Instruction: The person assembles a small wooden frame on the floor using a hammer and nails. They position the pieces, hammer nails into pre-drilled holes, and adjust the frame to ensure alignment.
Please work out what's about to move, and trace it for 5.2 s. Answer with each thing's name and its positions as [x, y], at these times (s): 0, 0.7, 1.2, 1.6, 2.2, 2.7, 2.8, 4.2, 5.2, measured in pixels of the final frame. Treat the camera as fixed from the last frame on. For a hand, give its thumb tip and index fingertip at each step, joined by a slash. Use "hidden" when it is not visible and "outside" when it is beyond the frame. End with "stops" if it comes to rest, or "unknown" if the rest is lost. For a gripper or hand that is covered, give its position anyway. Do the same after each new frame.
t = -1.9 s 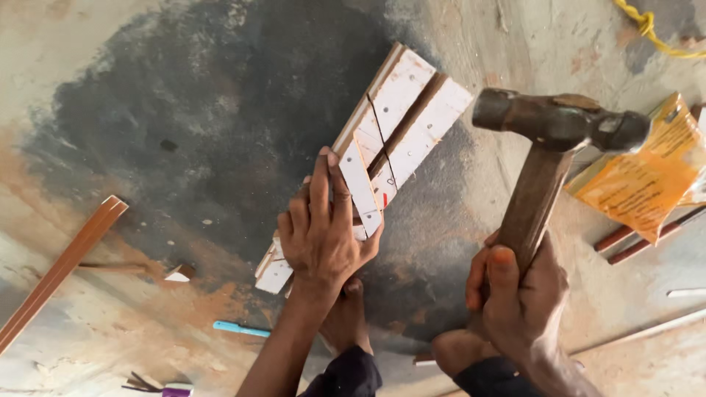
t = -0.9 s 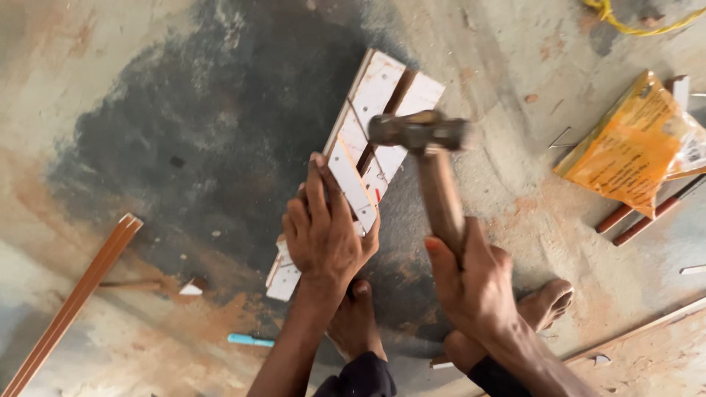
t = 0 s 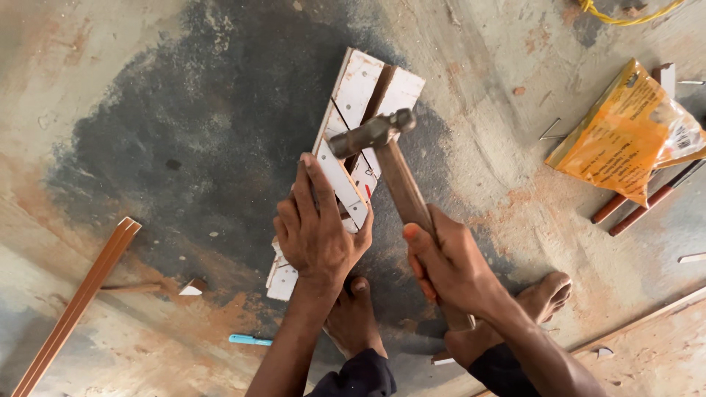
ball-peen hammer with wooden handle: [399, 182] [426, 176] [469, 155] [446, 166] [441, 169] [435, 149] [444, 152] [527, 110] [527, 110]
white wooden miter box: [345, 176] [338, 177] [340, 177] [332, 153] [327, 148] [328, 146] [328, 148] [310, 167] [268, 161]
left hand: [362, 196]/[307, 161] [357, 196]/[298, 165] [357, 196]/[299, 166] [346, 168]/[301, 128] [346, 174]/[294, 125] [344, 169]/[292, 122] [344, 167]/[290, 122] [330, 213]/[279, 158] [291, 205]/[244, 150]
right hand: [415, 230]/[418, 245] [431, 222]/[434, 238] [464, 199]/[483, 202] [439, 208]/[454, 213] [417, 217]/[420, 219] [425, 202]/[432, 214] [435, 199]/[431, 214] [640, 226]/[658, 191] [543, 202]/[546, 152]

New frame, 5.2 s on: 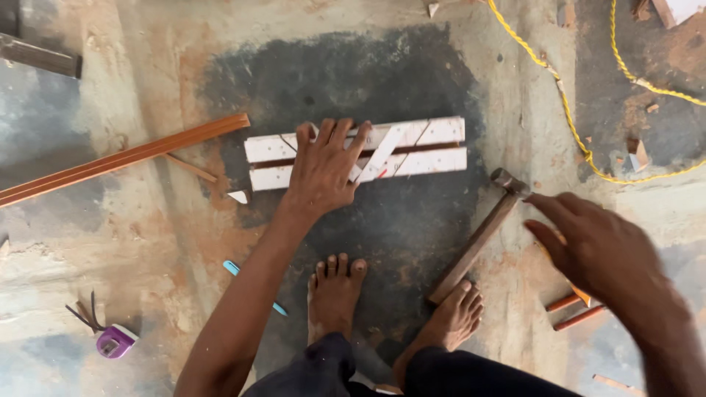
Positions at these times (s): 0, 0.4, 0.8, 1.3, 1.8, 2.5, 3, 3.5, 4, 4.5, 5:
white wooden miter box: [356, 153] [360, 144] [381, 131] stops
long orange-brown wooden strip: [121, 159] [121, 159] [87, 184] [151, 226] [171, 211] [261, 255] [264, 254] [261, 254] [220, 223] [185, 208] [191, 204]
left hand: [352, 189]/[361, 130] [371, 181]/[365, 115] [204, 149]/[177, 128] [264, 192]/[260, 179] [281, 178]/[277, 163] [370, 248]/[376, 218] [379, 248]/[377, 229] [381, 244]/[376, 232] [337, 193]/[341, 177] [292, 177]/[299, 158] [292, 166]/[300, 153]
right hand: [533, 229]/[539, 202] [440, 256]/[473, 232] [507, 231]/[542, 208] [513, 212]/[542, 194] [500, 217]/[520, 199] [425, 240]/[431, 216] [444, 242]/[439, 228] [447, 233]/[437, 233] [445, 230]/[444, 221] stops

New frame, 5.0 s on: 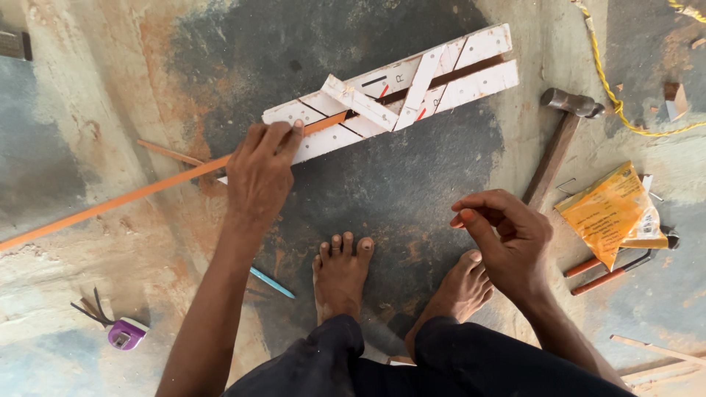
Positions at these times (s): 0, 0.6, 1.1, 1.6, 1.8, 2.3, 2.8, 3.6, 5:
white wooden miter box: [394, 95] [394, 95] [394, 95] [394, 95] [387, 101] [415, 91] stops
long orange-brown wooden strip: [173, 181] [185, 173] [197, 169] [200, 174] [211, 180] [239, 185] [230, 184] [223, 190] [234, 183]
left hand: [290, 137]/[299, 121] [276, 140]/[255, 140] [289, 130]/[252, 113] [191, 174]/[185, 177] [215, 176]/[206, 184] [273, 164]/[260, 170] [280, 159]/[265, 166] [294, 147]/[283, 144] [295, 140]/[287, 146]
right hand: [465, 212]/[462, 203] [478, 181]/[479, 167] [481, 87]/[511, 65] [394, 172]/[377, 139] [397, 169]/[379, 140] [462, 145]/[480, 112] [471, 103]/[504, 38] [472, 98]/[552, 28] [473, 100]/[557, 33]

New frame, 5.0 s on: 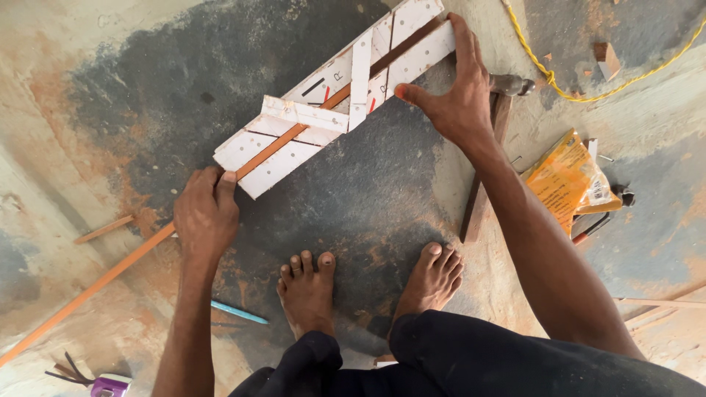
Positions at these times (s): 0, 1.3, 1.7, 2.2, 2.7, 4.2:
long orange-brown wooden strip: [174, 227] [191, 214] [200, 211] [212, 199] [209, 203] [185, 224]

